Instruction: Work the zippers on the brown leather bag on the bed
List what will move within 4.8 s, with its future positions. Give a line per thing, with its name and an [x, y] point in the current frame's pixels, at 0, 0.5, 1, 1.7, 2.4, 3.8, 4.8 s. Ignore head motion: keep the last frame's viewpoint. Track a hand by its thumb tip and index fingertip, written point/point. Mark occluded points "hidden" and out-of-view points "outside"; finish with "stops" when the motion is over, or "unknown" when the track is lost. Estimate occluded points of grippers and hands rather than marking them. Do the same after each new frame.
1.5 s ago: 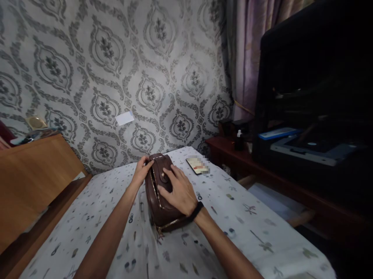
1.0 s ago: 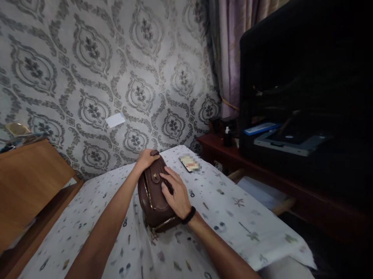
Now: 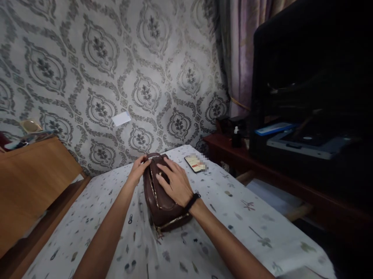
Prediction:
left hand: [152, 159]/[151, 158] [148, 156]/[151, 159] [150, 160]/[152, 165] [149, 161]/[153, 162] [165, 158]/[163, 160] [147, 165]/[148, 166] [148, 166]/[148, 169]
right hand: [159, 177]/[157, 166] [160, 182]/[155, 171] [159, 182]/[155, 171] [157, 180]/[157, 163] [170, 177]/[168, 165] [172, 181]/[162, 172] [165, 185]/[163, 172]

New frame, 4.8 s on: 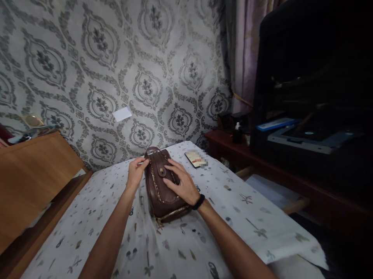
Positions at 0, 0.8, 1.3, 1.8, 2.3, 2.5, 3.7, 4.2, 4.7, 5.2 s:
left hand: [149, 160]/[149, 163] [167, 153]/[162, 156] [171, 158]/[164, 162] [154, 162]/[153, 158] [149, 161]/[150, 164] [149, 163]/[151, 165] [168, 159]/[163, 164] [172, 163]/[165, 169] [153, 165]/[153, 165] [151, 165]/[150, 172]
right hand: [165, 178]/[163, 166] [172, 171]/[167, 164] [175, 170]/[168, 162] [174, 172]/[167, 164] [162, 183]/[157, 180] [162, 182]/[157, 180] [176, 173]/[168, 166] [176, 171]/[172, 168] [160, 185]/[157, 179] [159, 185]/[157, 180]

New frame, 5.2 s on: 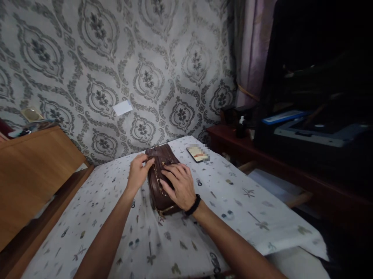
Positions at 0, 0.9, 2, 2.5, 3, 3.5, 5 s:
left hand: [154, 158]/[152, 165] [172, 162]/[173, 160] [177, 165]/[173, 171] [157, 164]/[159, 158] [156, 167]/[156, 165] [154, 163]/[156, 167] [155, 177]/[159, 173]
right hand: [162, 178]/[160, 173] [180, 168]/[180, 164] [180, 166]/[178, 161] [172, 175]/[174, 160] [174, 174]/[173, 163] [175, 169]/[173, 168] [176, 173]/[172, 168]

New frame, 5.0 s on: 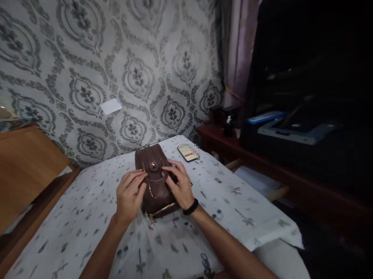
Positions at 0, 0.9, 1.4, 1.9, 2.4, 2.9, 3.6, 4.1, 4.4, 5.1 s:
brown leather bag: [155, 181] [155, 180] [154, 180] [154, 177] [158, 175] [161, 175] [159, 179] stops
left hand: [144, 179]/[148, 175] [166, 162]/[160, 171] [144, 171]/[144, 169] [146, 172]/[150, 172] [153, 164]/[152, 179] [166, 165]/[166, 168] [164, 167]/[166, 171] [165, 170]/[167, 171] [165, 171]/[168, 174] [165, 175]/[169, 178]
right hand: [165, 173]/[161, 168] [168, 170]/[163, 168] [162, 174]/[159, 169] [161, 171]/[160, 173] [162, 162]/[162, 167] [171, 162]/[167, 161] [171, 180]/[170, 164] [170, 174]/[169, 162] stops

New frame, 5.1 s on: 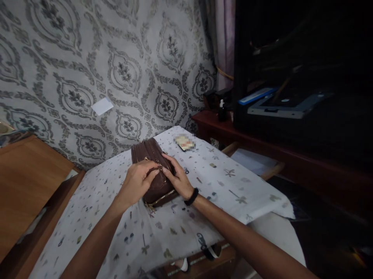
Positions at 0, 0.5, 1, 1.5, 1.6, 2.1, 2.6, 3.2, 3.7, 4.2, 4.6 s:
brown leather bag: [153, 172] [151, 172] [146, 174] [144, 176] [145, 176] [145, 175] stops
left hand: [157, 168]/[161, 170] [151, 166]/[152, 166] [139, 171]/[137, 173] [138, 169]/[134, 178] [137, 169]/[134, 178] [137, 170]/[136, 178] [136, 171]/[135, 174] [140, 176]/[139, 178] [142, 179]/[141, 182] [144, 182]/[143, 186] [140, 181]/[142, 178]
right hand: [162, 167]/[161, 154] [160, 172]/[157, 162] [142, 176]/[157, 156] [140, 177]/[157, 156] [141, 177]/[157, 156] [143, 175]/[158, 157] [144, 175]/[158, 157] [145, 180]/[162, 159] [147, 181]/[163, 160] [148, 181]/[163, 160] [149, 185]/[163, 161]

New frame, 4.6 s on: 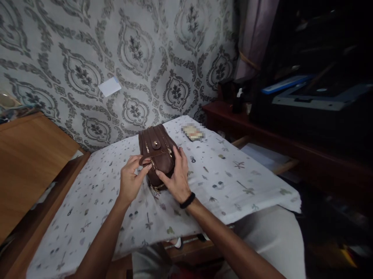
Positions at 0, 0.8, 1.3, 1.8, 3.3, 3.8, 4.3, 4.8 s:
left hand: [150, 164]/[152, 161] [152, 166]/[154, 166] [153, 169]/[154, 168] [153, 169]/[153, 170] [166, 156]/[163, 160] [171, 161]/[168, 166] [167, 159]/[172, 157] [169, 164]/[175, 165]
right hand: [157, 169]/[173, 147] [156, 169]/[172, 148] [156, 170]/[172, 148] [159, 171]/[171, 148] [172, 163]/[179, 148] stops

